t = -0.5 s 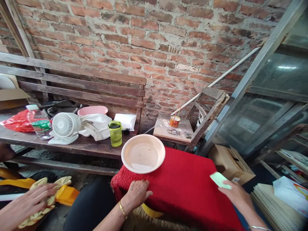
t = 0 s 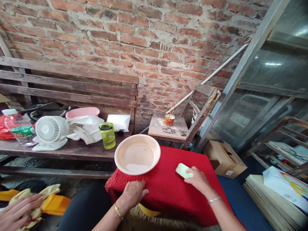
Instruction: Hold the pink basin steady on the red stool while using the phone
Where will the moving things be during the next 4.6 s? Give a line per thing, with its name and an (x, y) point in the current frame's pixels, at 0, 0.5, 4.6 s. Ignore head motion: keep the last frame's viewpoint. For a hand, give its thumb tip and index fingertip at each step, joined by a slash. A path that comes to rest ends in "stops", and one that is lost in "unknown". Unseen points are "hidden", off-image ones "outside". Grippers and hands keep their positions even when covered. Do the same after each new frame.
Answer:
light green scrub brush: (184, 171) (229, 186) (206, 212)
left hand: (145, 190)/(143, 189) (146, 190)/(143, 188) (140, 187)/(140, 186)
right hand: (187, 181)/(185, 175) (218, 190)/(215, 187) (204, 222)/(206, 210)

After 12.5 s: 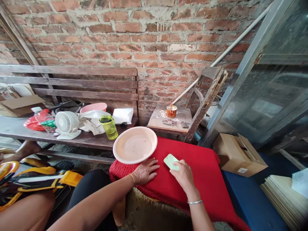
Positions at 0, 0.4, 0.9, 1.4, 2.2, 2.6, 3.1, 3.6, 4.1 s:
light green scrub brush: (172, 162) (244, 188) (170, 154) (199, 152) (177, 150) (167, 149) (221, 163) (206, 163) (189, 152)
right hand: (175, 170)/(174, 165) (242, 187)/(244, 189) (172, 161)/(170, 156) (199, 157)/(202, 156) unknown

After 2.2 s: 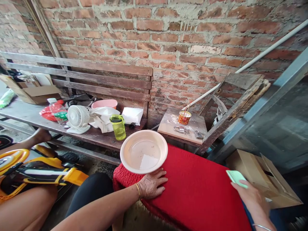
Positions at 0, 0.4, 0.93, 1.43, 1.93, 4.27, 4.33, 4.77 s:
light green scrub brush: (188, 163) (176, 160) (243, 189) (224, 186) (204, 168) (249, 188) (257, 196) (178, 164)

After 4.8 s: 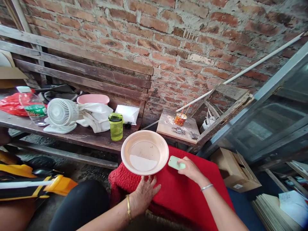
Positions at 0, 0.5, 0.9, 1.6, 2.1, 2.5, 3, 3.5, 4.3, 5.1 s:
light green scrub brush: (177, 163) (238, 188) (185, 168) (237, 196) (175, 182) (172, 187) (167, 194) (171, 193) (176, 193) (236, 225)
left hand: (156, 193)/(160, 185) (155, 194)/(161, 186) (153, 194)/(160, 185) (154, 193)/(160, 185) (150, 189)/(153, 184) (150, 189)/(154, 184) (148, 185)/(150, 181) (142, 186)/(142, 186) (134, 183)/(134, 185) (146, 189)/(150, 185)
right hand: (180, 172)/(176, 164) (243, 197)/(240, 192) (189, 178)/(186, 170) (242, 205)/(237, 198) (180, 193)/(175, 184) unknown

